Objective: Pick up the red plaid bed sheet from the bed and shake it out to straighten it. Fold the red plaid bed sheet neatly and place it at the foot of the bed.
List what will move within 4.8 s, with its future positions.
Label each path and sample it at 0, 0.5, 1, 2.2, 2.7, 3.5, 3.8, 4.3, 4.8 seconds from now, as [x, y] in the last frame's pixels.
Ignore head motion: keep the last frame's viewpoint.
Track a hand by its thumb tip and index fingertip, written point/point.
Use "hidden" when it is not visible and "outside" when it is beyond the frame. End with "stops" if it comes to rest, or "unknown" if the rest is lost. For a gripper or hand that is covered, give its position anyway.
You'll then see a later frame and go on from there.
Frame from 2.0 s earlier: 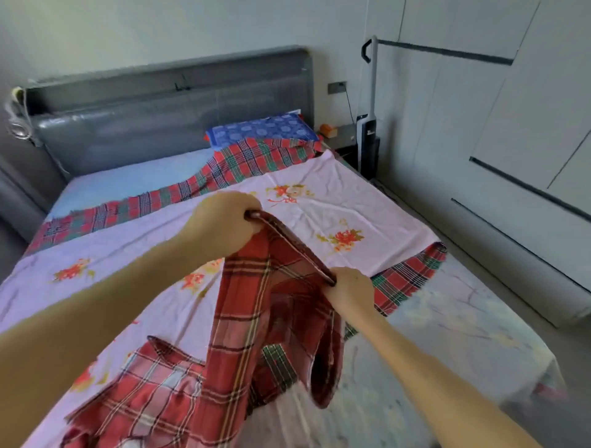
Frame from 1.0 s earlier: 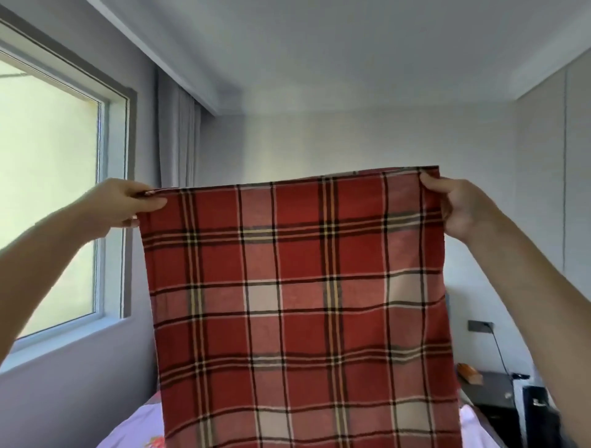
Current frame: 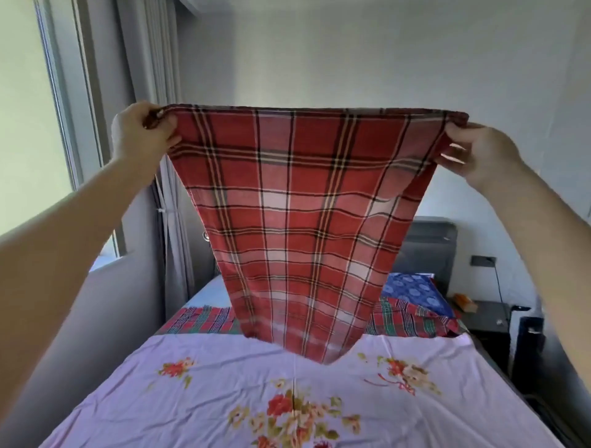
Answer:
red plaid bed sheet: [305, 222] outside outside outside outside outside outside outside outside
left hand: [173, 123]/[170, 120] outside outside outside outside outside outside outside outside
right hand: [441, 128]/[443, 125] outside outside outside outside outside outside outside outside

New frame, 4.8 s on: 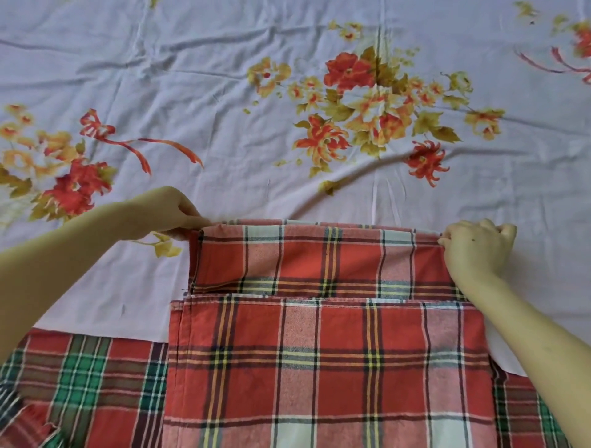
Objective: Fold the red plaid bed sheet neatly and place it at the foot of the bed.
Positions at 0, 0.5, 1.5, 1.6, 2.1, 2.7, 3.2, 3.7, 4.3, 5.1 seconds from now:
red plaid bed sheet: [330, 349] [334, 351] [326, 386] [325, 391] [334, 388] [330, 368] [349, 375] [342, 307] [339, 299] [288, 296]
left hand: [206, 223]/[201, 233] [188, 198]/[192, 208] [229, 322]/[217, 291] [222, 319]/[206, 305] [211, 236]/[181, 206] outside [159, 400]/[158, 414] [206, 218]/[213, 221] [347, 282]/[337, 241] [305, 243]/[275, 232]
right hand: [451, 238]/[452, 249] [454, 240]/[454, 250] [451, 318]/[460, 312] [463, 319]/[472, 332] [476, 262]/[485, 258] outside [567, 429]/[584, 447] [491, 248]/[483, 250] [458, 339]/[464, 323] [282, 336]/[293, 281]

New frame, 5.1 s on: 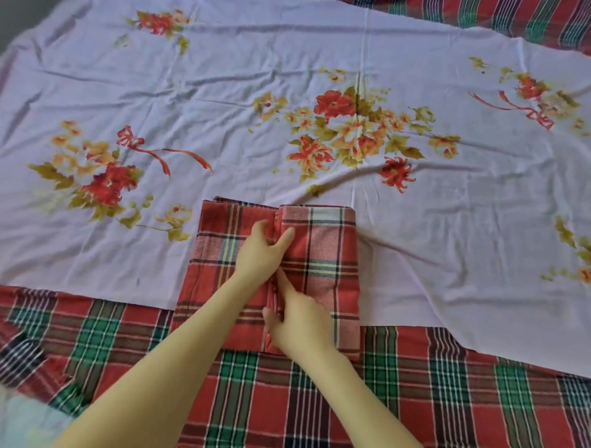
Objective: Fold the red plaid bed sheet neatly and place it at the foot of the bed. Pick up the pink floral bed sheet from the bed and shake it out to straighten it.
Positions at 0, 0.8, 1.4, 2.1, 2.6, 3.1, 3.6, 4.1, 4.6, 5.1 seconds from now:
red plaid bed sheet: [277, 272] [240, 245] [218, 265] [220, 387] [129, 423] outside outside outside stops
pink floral bed sheet: [337, 143] [337, 143] [337, 143] [337, 143] [337, 143] [337, 143] [337, 143] [337, 143] [22, 58] outside
left hand: [292, 227]/[269, 223] [178, 300]/[200, 296] [141, 316]/[155, 330] [98, 427]/[117, 439] outside unknown
right hand: [270, 300]/[281, 257] [177, 287]/[228, 229] [187, 287]/[227, 288] [232, 403]/[269, 393] outside outside outside outside outside outside

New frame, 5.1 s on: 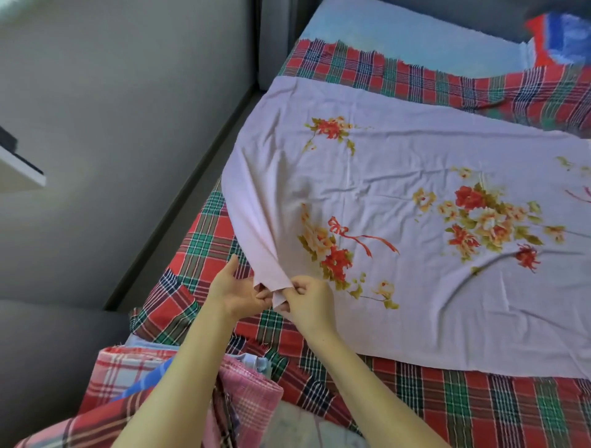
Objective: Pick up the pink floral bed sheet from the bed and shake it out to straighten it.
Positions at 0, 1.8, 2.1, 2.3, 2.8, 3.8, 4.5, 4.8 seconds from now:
pink floral bed sheet: [452, 226] outside outside outside outside outside hidden hidden
left hand: [241, 254]/[274, 265] outside outside outside outside outside unknown
right hand: [280, 286]/[279, 300] outside outside outside outside outside unknown

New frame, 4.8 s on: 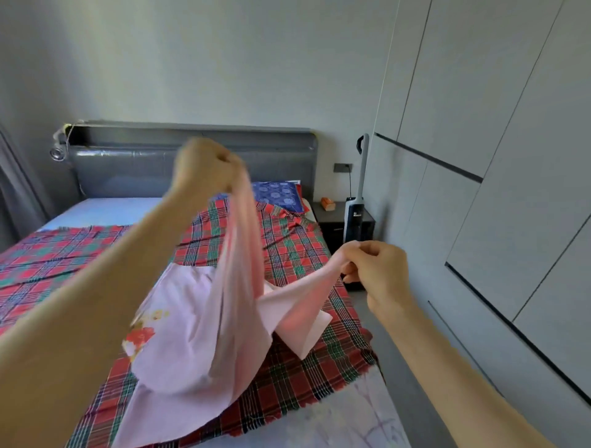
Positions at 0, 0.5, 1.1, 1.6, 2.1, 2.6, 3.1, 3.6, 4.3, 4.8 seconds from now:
pink floral bed sheet: [217, 328] [261, 348] [261, 348] [248, 337] [239, 350] [234, 310] [252, 319] [256, 324] [262, 284] [291, 281]
left hand: [224, 165]/[236, 176] [342, 234]/[338, 239] [335, 253]/[333, 266] [338, 294]/[325, 292] [325, 293]/[326, 291] [280, 202]/[280, 200] [270, 222]/[271, 211] [276, 197]/[278, 204] [223, 281]/[223, 282] [232, 208]/[215, 225]
right hand: [348, 247]/[344, 253] [344, 242]/[342, 258] [342, 263]/[333, 273] [340, 288]/[323, 291] [326, 295]/[316, 268] [301, 156]/[300, 159] [329, 104]/[329, 111] [295, 142]/[299, 156] [335, 122]/[340, 133] [413, 122]/[418, 132]

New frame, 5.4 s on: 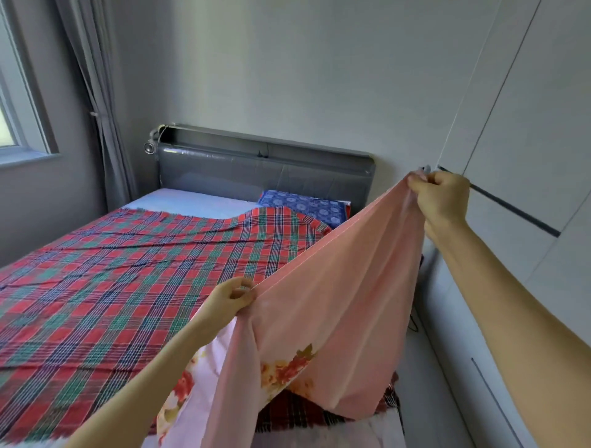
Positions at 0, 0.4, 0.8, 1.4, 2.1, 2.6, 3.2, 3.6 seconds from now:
pink floral bed sheet: [305, 337] [279, 335] [276, 330] [309, 324] [317, 327] [312, 333] [295, 364] [249, 367]
left hand: [255, 293]/[258, 293] [266, 316]/[272, 320] [334, 308]/[312, 304] [302, 332]/[296, 339] [265, 316]/[256, 323] [214, 306]/[220, 324] [296, 268]/[285, 279] [272, 289]/[264, 290]
right hand: [408, 173]/[418, 191] [357, 146]/[359, 160] [354, 140]/[359, 159] [410, 142]/[412, 160] [429, 149]/[435, 167] [432, 166]/[436, 184] [340, 282]/[353, 248] [283, 272]/[277, 279]

